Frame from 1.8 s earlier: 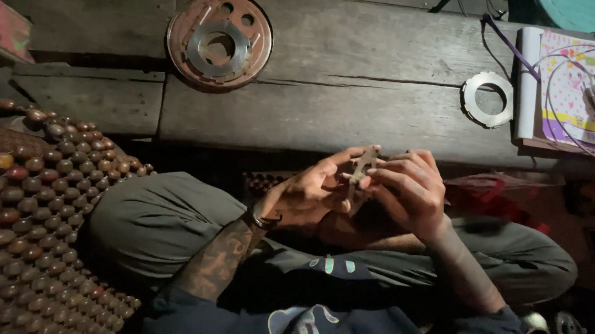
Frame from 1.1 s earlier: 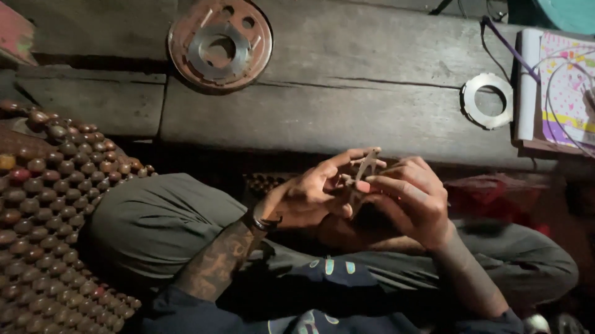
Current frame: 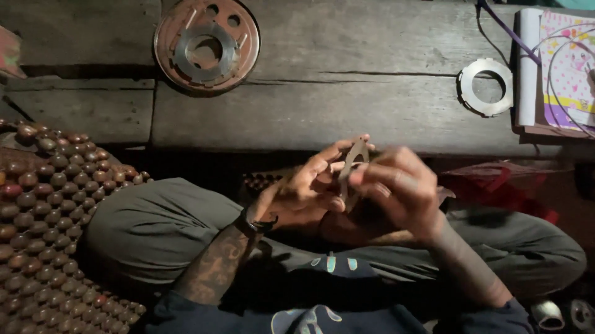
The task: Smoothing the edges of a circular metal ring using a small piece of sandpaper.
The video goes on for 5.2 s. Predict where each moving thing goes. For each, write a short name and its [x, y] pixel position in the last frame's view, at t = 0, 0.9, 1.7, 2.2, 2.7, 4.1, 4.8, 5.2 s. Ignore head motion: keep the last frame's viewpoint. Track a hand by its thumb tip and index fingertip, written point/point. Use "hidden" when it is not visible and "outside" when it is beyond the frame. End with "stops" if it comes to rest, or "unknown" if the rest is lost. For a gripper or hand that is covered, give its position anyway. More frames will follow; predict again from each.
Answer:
small pink-handled scrubbing tool: [358, 178] [350, 182] [362, 159] [375, 147] [353, 190] [345, 190] [342, 195] [339, 199]
left hand: [337, 213]/[363, 146] [333, 211]/[354, 132] [339, 215]/[361, 138] [341, 217]/[366, 145] [339, 219]/[365, 151] [322, 205]/[354, 147] [320, 199]/[355, 150] [317, 194]/[354, 141]
right hand: [358, 183]/[359, 169] [354, 188]/[355, 173] [367, 167]/[369, 156] [373, 155]/[378, 143] [358, 194]/[357, 180] [357, 195]/[354, 184] [354, 201]/[349, 190] [351, 207]/[348, 193]

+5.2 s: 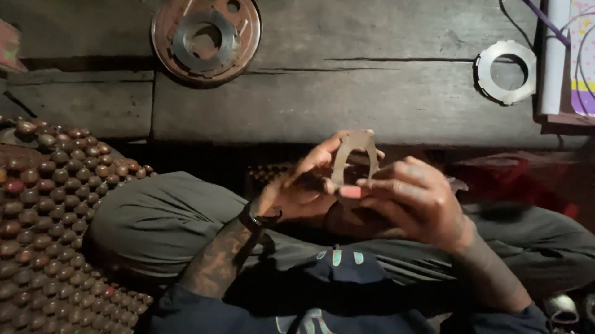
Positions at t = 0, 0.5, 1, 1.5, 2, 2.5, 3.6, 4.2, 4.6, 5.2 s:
notched metal ring: [355, 167] [340, 146] [335, 144] [334, 143] [336, 149] [339, 155] [348, 163] [351, 165] [345, 168] [347, 168]
small pink-handled scrubbing tool: [351, 192] [353, 190] [367, 156] [360, 177] [373, 153] [366, 172] [363, 175] [385, 152] [370, 173] [388, 148]
left hand: [327, 188]/[368, 132] [326, 185]/[335, 98] [320, 190]/[330, 94] [311, 189]/[332, 93] [311, 193]/[338, 97] [311, 193]/[339, 104] [321, 200]/[357, 113] [320, 201]/[362, 113] stops
right hand: [364, 200]/[361, 185] [366, 206]/[365, 190] [383, 177]/[380, 159] [375, 192]/[372, 175] [394, 169]/[387, 153] [377, 186]/[376, 169] [380, 185]/[373, 168] [397, 158]/[401, 138] [381, 172]/[381, 154] [405, 151]/[397, 135]

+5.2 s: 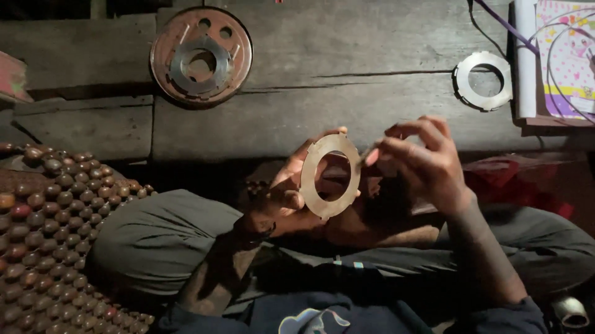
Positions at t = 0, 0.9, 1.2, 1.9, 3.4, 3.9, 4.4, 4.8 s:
notched metal ring: [331, 176] [331, 179] [333, 178] [341, 182] [354, 192] [350, 191] [353, 193] [355, 197]
small pink-handled scrubbing tool: [373, 157] [360, 188] [368, 174] [374, 162] [365, 182] [379, 151] [358, 186] [362, 183]
left hand: [304, 205]/[342, 128] [300, 207]/[344, 134] [300, 204]/[346, 135] [313, 208]/[354, 155] [319, 212]/[369, 157] [316, 216]/[366, 156] [323, 217]/[369, 160] [330, 220]/[374, 163]
right hand: [390, 158]/[380, 144] [375, 181]/[366, 169] [374, 175]/[376, 157] [393, 165]/[384, 148] [377, 179]/[373, 171] [392, 155]/[390, 140] [375, 179]/[365, 175] [382, 178]/[371, 166]

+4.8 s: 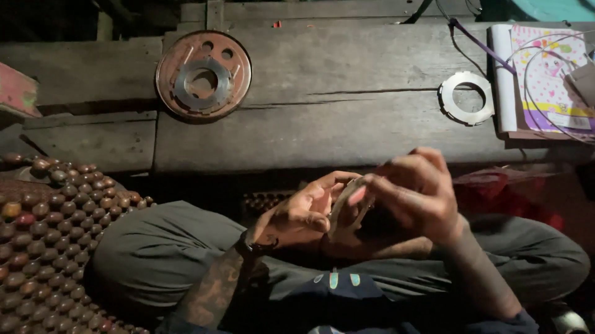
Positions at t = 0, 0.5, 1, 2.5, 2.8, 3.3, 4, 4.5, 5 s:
notched metal ring: [351, 208] [354, 211] [350, 206] [350, 205] [350, 205] [345, 193] [334, 179] [333, 176] [333, 185]
small pink-handled scrubbing tool: [357, 196] [367, 184] [350, 204] [361, 176] [360, 178] [343, 206] [337, 216] [342, 210] [348, 200]
left hand: [326, 228]/[368, 178] [328, 231]/[368, 183] [331, 232]/[366, 179] [329, 217]/[361, 175] [332, 216]/[361, 174] [329, 212]/[351, 164] [322, 199]/[337, 148] [339, 210]/[338, 150] [311, 208]/[334, 143]
right hand: [375, 191]/[365, 180] [379, 184]/[378, 171] [362, 202]/[363, 194] [373, 184]/[369, 167] [372, 184]/[368, 171] [355, 209]/[349, 196] [352, 217]/[345, 206] [355, 208]/[353, 200] [359, 203]/[353, 190]

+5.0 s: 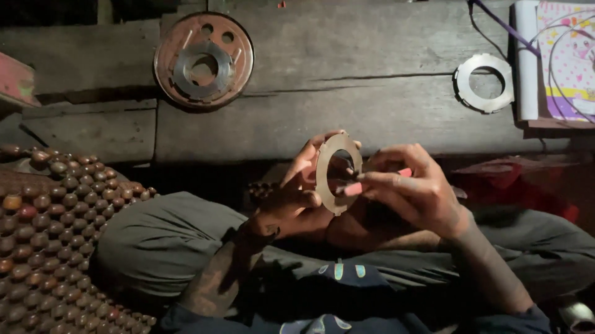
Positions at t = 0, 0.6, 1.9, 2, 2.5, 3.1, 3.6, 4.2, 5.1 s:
notched metal ring: [338, 173] [326, 158] [330, 170] [331, 172] [331, 175] [330, 174] [334, 178] [342, 183] [346, 193]
small pink-handled scrubbing tool: [354, 188] [350, 179] [347, 185] [352, 174] [366, 164] [368, 161] [356, 186] [370, 159] [359, 185]
left hand: [315, 199]/[341, 127] [307, 194]/[321, 115] [304, 199]/[335, 125] [302, 201]/[337, 126] [302, 200]/[339, 130] [296, 194]/[342, 133] [298, 195]/[348, 138] [312, 202]/[357, 151] [309, 209]/[361, 163]
right hand: [366, 191]/[360, 178] [365, 190]/[357, 171] [364, 193]/[357, 177] [371, 180]/[364, 161] [377, 171]/[377, 157] [376, 170]/[375, 155] [374, 183]/[369, 168] [388, 169]/[379, 147] [379, 177]/[372, 166]

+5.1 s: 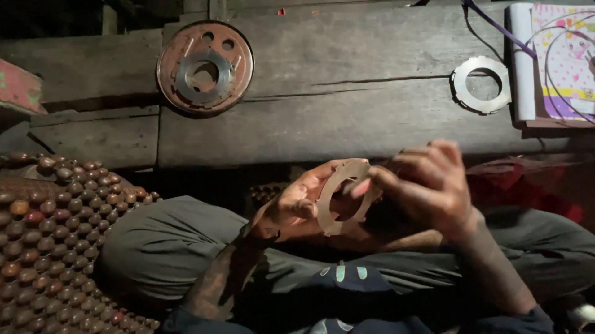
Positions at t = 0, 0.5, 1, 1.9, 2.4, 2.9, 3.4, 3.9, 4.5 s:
notched metal ring: [348, 196] [349, 198] [351, 199] [354, 200] [336, 178] [340, 187] [331, 178] [333, 178] [328, 163]
small pink-handled scrubbing tool: [361, 188] [382, 159] [356, 195] [353, 204] [358, 191] [363, 177] [367, 165] [353, 137] [364, 156]
left hand: [312, 212]/[363, 167] [313, 214]/[368, 168] [318, 217]/[371, 165] [334, 222]/[380, 171] [304, 195]/[348, 144] [301, 214]/[349, 142] [305, 192]/[340, 142] [313, 185]/[345, 147] [309, 164]/[327, 125]
right hand: [381, 181]/[373, 170] [399, 170]/[390, 145] [375, 187]/[369, 178] [369, 199]/[365, 191] unknown

